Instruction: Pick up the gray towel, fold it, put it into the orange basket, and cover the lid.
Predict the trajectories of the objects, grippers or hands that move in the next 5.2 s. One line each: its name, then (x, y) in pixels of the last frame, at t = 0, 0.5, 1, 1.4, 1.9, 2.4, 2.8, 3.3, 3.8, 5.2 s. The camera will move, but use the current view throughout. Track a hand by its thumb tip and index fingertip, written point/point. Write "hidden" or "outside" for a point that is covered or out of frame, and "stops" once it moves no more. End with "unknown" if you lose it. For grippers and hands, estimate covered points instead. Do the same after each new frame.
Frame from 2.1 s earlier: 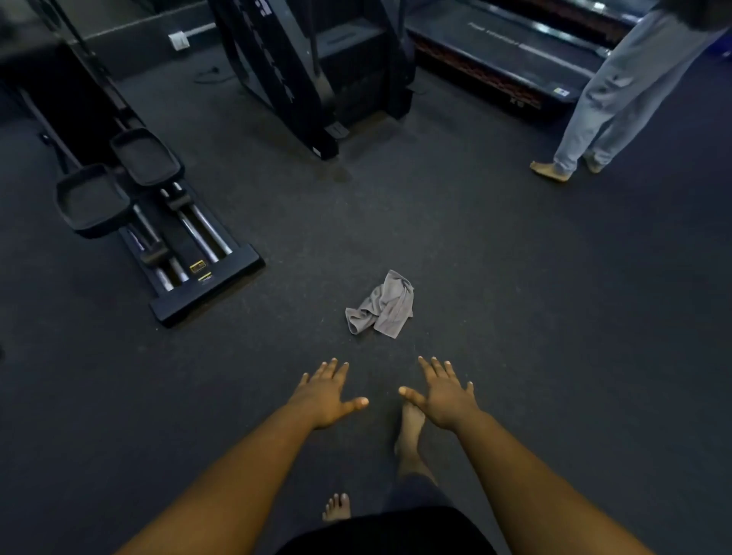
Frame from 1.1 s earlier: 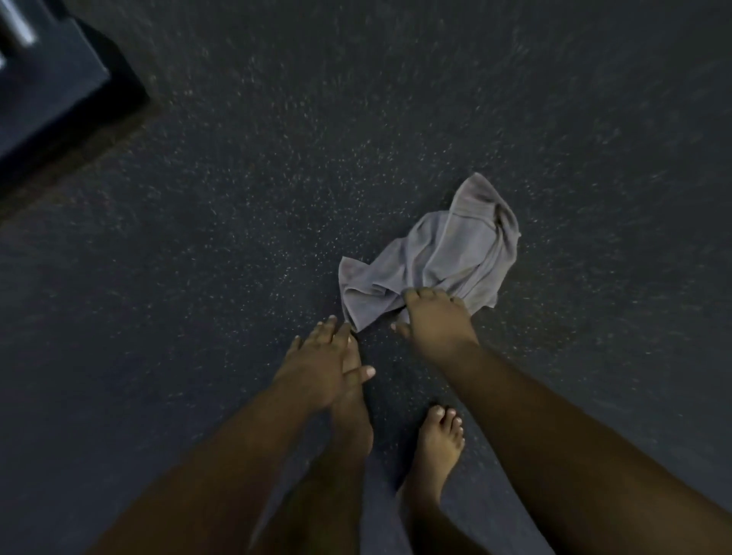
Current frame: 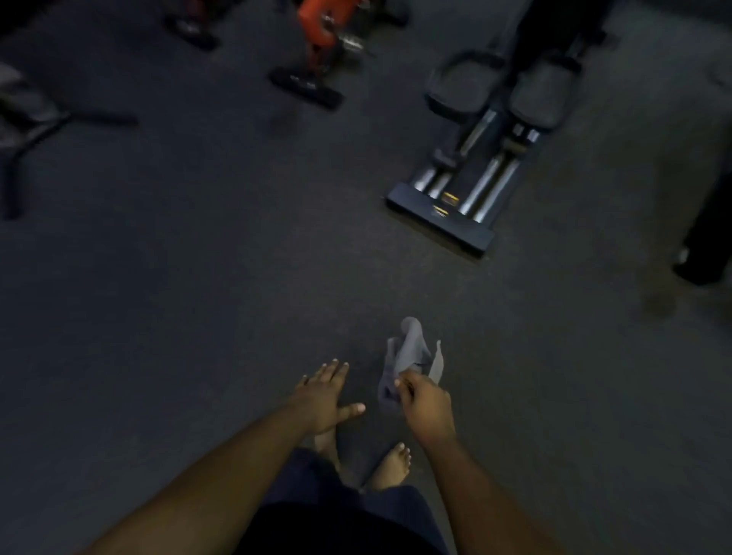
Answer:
gray towel: (409, 357) (193, 468) outside outside outside outside outside outside outside outside
left hand: (370, 404)/(344, 361) (84, 504)/(50, 455) outside outside outside outside outside outside outside outside
right hand: (400, 384)/(398, 394) (117, 427)/(120, 438) outside outside outside outside outside outside outside outside

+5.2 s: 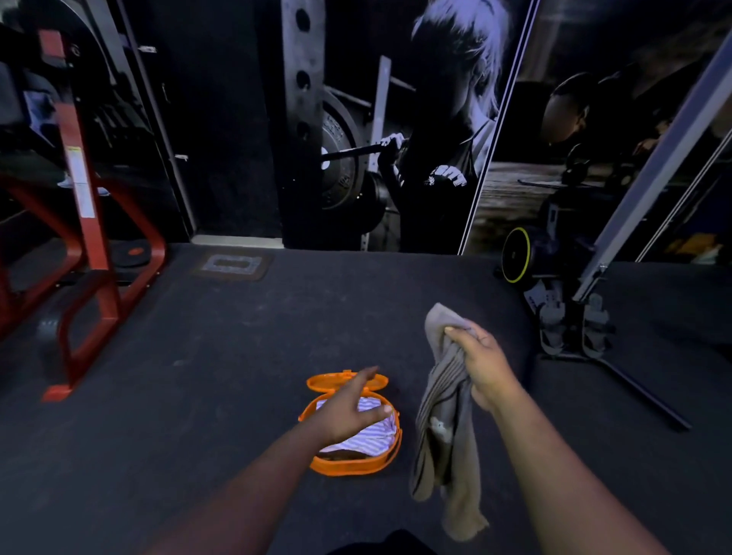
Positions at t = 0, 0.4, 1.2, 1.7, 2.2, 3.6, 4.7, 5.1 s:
gray towel: (448, 423) (423, 413) (395, 432) (381, 432) (355, 449) (385, 347) (335, 408) (300, 379)
left hand: (389, 411)/(378, 373) (403, 414)/(397, 413) (292, 393)/(283, 403) (359, 373)/(362, 373) (376, 382)/(373, 376) (362, 251)/(371, 253) (288, 342)/(298, 343) (272, 340)/(278, 347)
right hand: (445, 330)/(440, 326) (459, 307)/(454, 314) (500, 342)/(496, 353) (411, 367)/(412, 367) (382, 387)/(370, 375) (402, 349)/(405, 336) (367, 351)/(364, 351) (344, 344)/(350, 326)

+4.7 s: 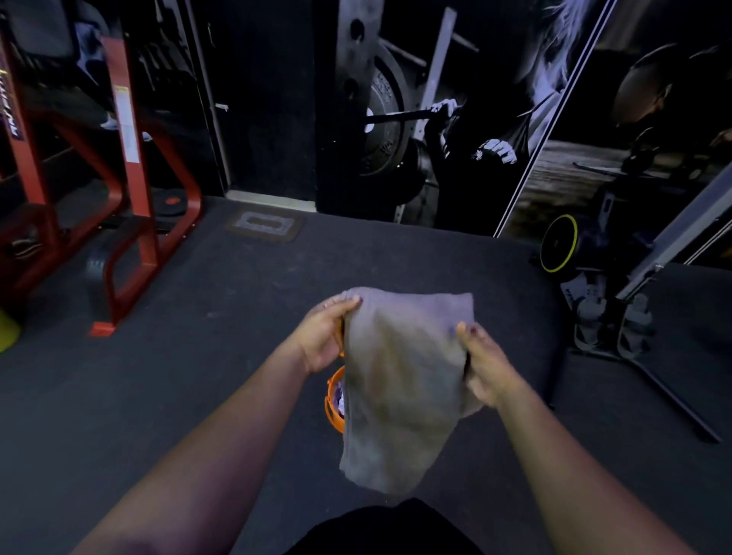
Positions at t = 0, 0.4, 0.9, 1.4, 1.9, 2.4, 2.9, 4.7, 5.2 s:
gray towel: (404, 383) (367, 350) (337, 358) (347, 372) (385, 288) (405, 325) (404, 334) (374, 373) (367, 384)
orange basket lid: (340, 339) (340, 339) (340, 339) (340, 339) (340, 339) (340, 339) (340, 339) (340, 339) (362, 335)
left hand: (359, 312)/(368, 314) (344, 308)/(346, 316) (323, 286)/(313, 287) (320, 315)/(325, 305) (353, 232)/(349, 223) (383, 301)/(375, 315) (381, 322)/(378, 326) (361, 353)/(350, 355) unknown
right hand: (441, 331)/(435, 330) (421, 321)/(424, 303) (405, 322)/(409, 326) (405, 343)/(406, 313) (420, 302)/(425, 284) (431, 320)/(429, 315) (430, 322)/(429, 328) (391, 360)/(399, 358) (376, 369)/(385, 375)

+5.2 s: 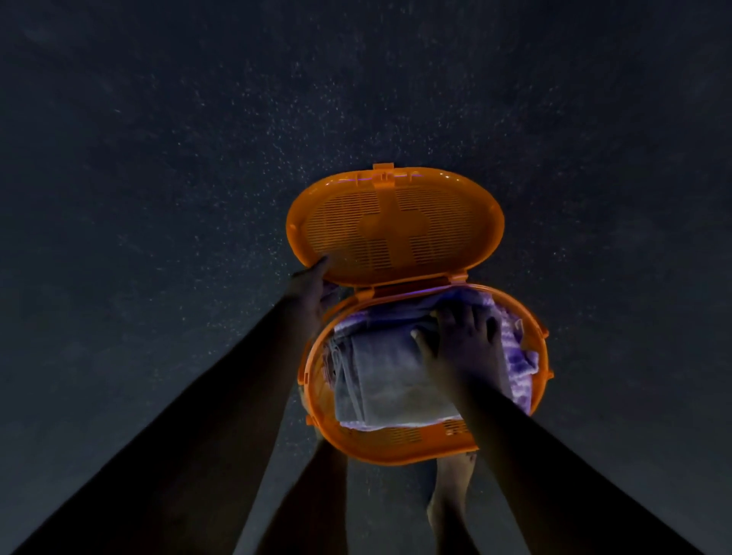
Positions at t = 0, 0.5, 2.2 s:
gray towel: (400, 368) (424, 418) hidden
orange basket lid: (415, 224) (428, 211) (424, 355)
right hand: (418, 335)/(441, 326) (538, 315)/(466, 318) (437, 452)/(433, 452)

